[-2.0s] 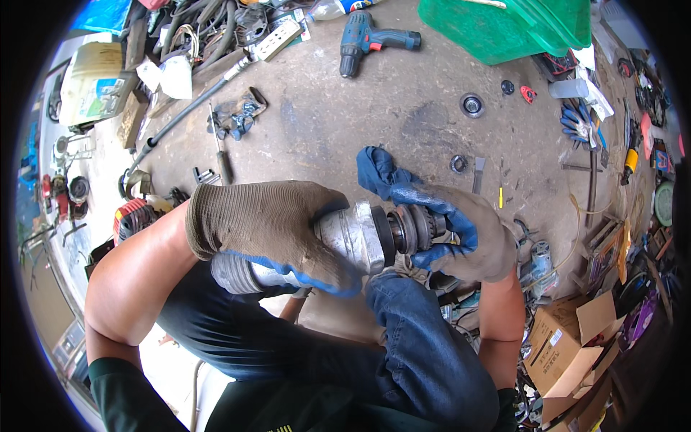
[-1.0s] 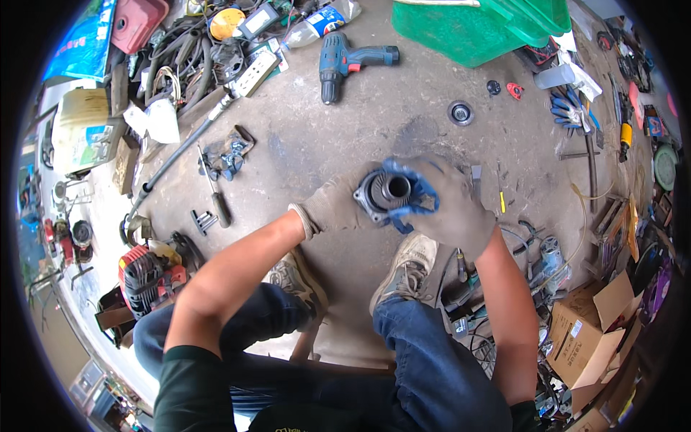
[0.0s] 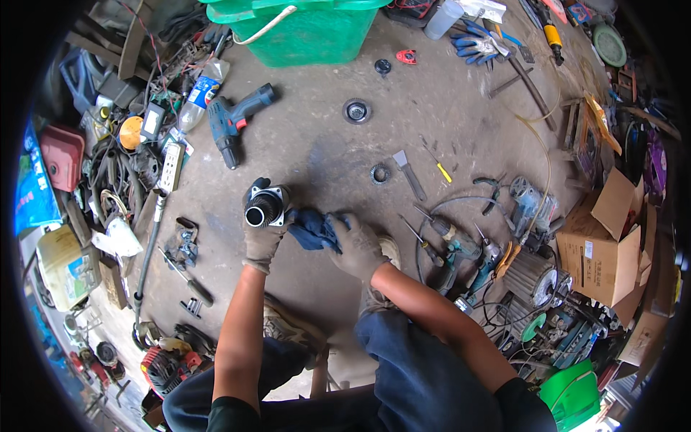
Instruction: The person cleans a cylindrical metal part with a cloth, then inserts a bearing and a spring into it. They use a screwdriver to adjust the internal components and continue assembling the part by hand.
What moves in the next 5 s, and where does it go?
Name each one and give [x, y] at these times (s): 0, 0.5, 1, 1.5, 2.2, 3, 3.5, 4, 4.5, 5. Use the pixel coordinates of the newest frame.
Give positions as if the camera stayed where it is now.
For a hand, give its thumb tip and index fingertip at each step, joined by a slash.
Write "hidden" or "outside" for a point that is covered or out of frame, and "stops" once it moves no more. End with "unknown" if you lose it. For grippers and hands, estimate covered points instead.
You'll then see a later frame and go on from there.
blue cloth rag: [313, 229] [328, 229] [328, 229] [328, 229] [328, 228] [329, 241] [341, 239] [335, 252] [342, 236] [331, 248]
left hand: [294, 212]/[263, 181] [292, 215]/[258, 184] [288, 215]/[263, 192] [289, 214]/[268, 195] [305, 243]/[313, 237] [311, 246]/[318, 234] [336, 251]/[340, 244] [326, 246]/[333, 232] [328, 249]/[333, 233] [322, 243]/[331, 232]
right hand: [328, 246]/[331, 216] [398, 188]/[417, 165] [405, 179]/[416, 154] [407, 174]/[411, 164] [342, 245]/[341, 228] [347, 240]/[355, 220] [347, 241]/[356, 244] [344, 260]/[338, 250] [343, 259]/[342, 229] [368, 230]/[338, 239]

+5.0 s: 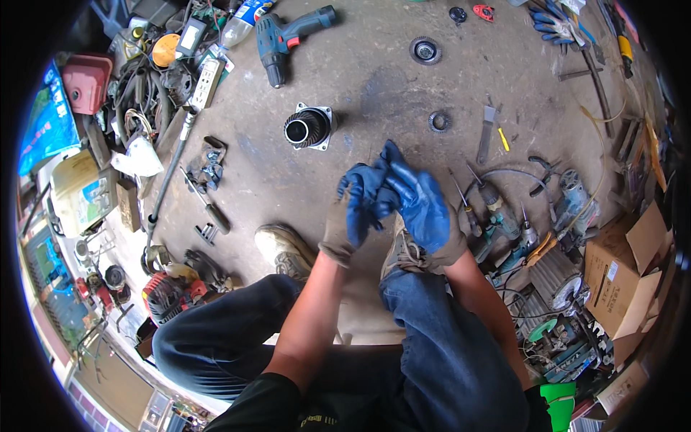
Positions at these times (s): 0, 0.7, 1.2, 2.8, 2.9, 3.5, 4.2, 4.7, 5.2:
blue cloth rag: [374, 189] [378, 188] [382, 191] [389, 174] [390, 174] [397, 173] [361, 190] stops
thin metal spring ring: hidden hidden hidden hidden hidden [415, 171] [331, 134] [321, 141] [310, 137]
left hand: [363, 182]/[373, 172] [371, 196]/[372, 189] [367, 192]/[375, 175] [376, 198]/[384, 184] [376, 198]/[384, 186] [387, 221]/[382, 192] [279, 169]/[265, 130] [311, 178]/[289, 129] [307, 158]/[299, 129]
right hand: [419, 177]/[382, 181] [413, 185]/[400, 181] [400, 190]/[402, 179] [400, 204]/[409, 190] [401, 203]/[409, 189] [430, 183]/[426, 175] [350, 134]/[337, 130] [343, 146]/[338, 134] [329, 150]/[331, 132]

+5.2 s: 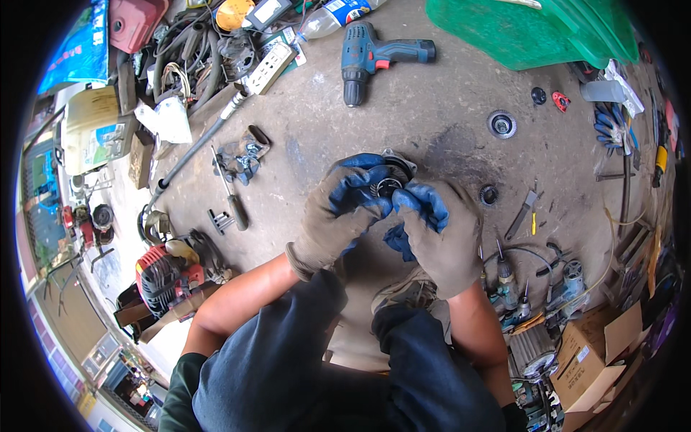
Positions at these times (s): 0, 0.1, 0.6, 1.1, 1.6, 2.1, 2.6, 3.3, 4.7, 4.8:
cylindrical metal housing with geared shaft: [393, 176] [393, 176] [383, 195] [387, 190] [396, 187] [400, 164] [398, 169] [382, 180] [398, 177] [395, 178]
screwdriver with black and yellow handle: [483, 274] [483, 274] [483, 274] [483, 274] [483, 274] [483, 274] [483, 274] [483, 274] [372, 278] [369, 276]
left hand: [379, 208]/[380, 174] [379, 205]/[381, 175] [370, 193]/[379, 170] [377, 183]/[389, 163] [383, 175]/[393, 161] [367, 189]/[370, 152] [373, 208]/[365, 164] [383, 207]/[367, 177] [407, 198]/[393, 163] [404, 195]/[391, 163]
right hand: [404, 208]/[410, 190] [405, 200]/[410, 182] [396, 207]/[398, 186] [395, 194]/[402, 183] [398, 185]/[404, 183] [382, 186]/[397, 172] [377, 194]/[384, 178] [474, 289]/[487, 283] [380, 325]/[355, 310] [376, 322]/[353, 304]

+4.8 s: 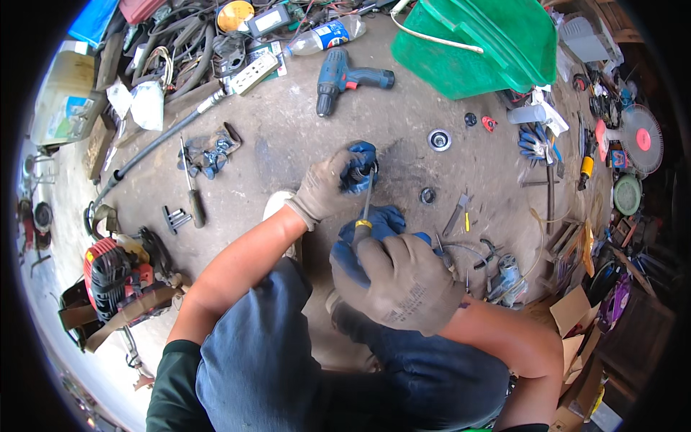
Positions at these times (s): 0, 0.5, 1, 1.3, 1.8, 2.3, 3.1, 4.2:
screwdriver with black and yellow handle: [364, 222] [359, 223] [348, 222] [352, 213] [412, 220] [420, 184] [396, 218] [398, 218]
left hand: [368, 185]/[359, 158] [370, 186]/[358, 158] [371, 184]/[358, 155] [364, 188]/[358, 157] [366, 183]/[361, 157] [354, 185]/[348, 156] [366, 182]/[364, 147] [360, 190]/[364, 151]
right hand: [366, 272]/[347, 254] [344, 274]/[336, 251] [321, 261]/[315, 245] [325, 252]/[322, 238] [399, 238]/[406, 212] [430, 202]/[434, 178] [406, 267]/[395, 242] [404, 263]/[395, 243]

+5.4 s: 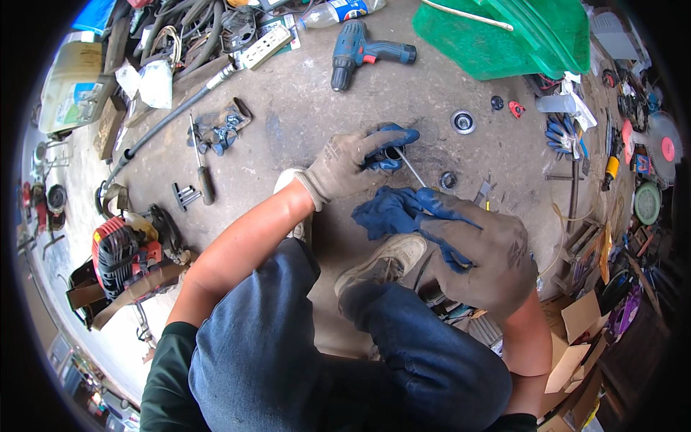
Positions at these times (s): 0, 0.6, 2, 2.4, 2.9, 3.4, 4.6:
cylindrical metal housing with geared shaft: [388, 154] [397, 170] [385, 132] [387, 130] [389, 133] [382, 137] [362, 158]
screwdriver with black and yellow handle: [425, 189] [452, 191] [398, 189] [374, 191] [363, 184] [389, 202] [460, 207]
left hand: [389, 173]/[407, 136] [393, 187]/[411, 155] [393, 145]/[386, 117] [394, 142]/[388, 115] [396, 148]/[387, 115] [389, 154]/[382, 118] [368, 185]/[363, 140]
right hand: [439, 248]/[431, 224] [473, 226]/[454, 205] [393, 240]/[387, 217] [361, 231]/[360, 214] [342, 220]/[345, 211] [374, 246]/[373, 220] [487, 246]/[483, 207]

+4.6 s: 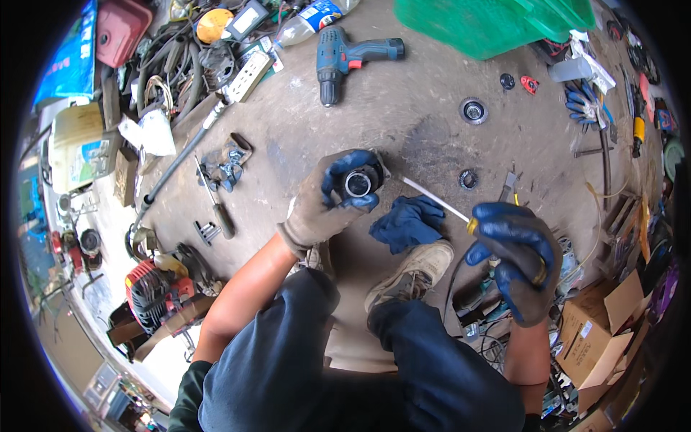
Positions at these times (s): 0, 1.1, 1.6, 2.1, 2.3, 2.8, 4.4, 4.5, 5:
cylindrical metal housing with geared shaft: [362, 179] [378, 169] [377, 180] [368, 179] [369, 172] [373, 176] [322, 146] [327, 141] [302, 151]
blue cloth rag: [409, 224] [409, 224] [409, 224] [409, 224] [409, 224] [409, 224] [391, 191] [383, 161] [367, 201]
screwdriver with black and yellow handle: [472, 225] [455, 243] [454, 248] [435, 255] [458, 230] [449, 224] stops
left hand: [373, 207]/[359, 159] [372, 208]/[370, 169] [372, 218]/[373, 176] [362, 219]/[348, 181] [360, 203]/[348, 168] [368, 207]/[354, 174] [291, 156]/[281, 120] [295, 155]/[282, 119] [271, 161]/[264, 129]
right hand: [503, 271]/[495, 226] [484, 268]/[494, 233] [480, 272]/[489, 239] [472, 281]/[491, 251] [487, 258]/[487, 231] [515, 197]/[527, 186] [393, 202]/[391, 182] [378, 188]/[377, 170] [374, 210]/[372, 186]

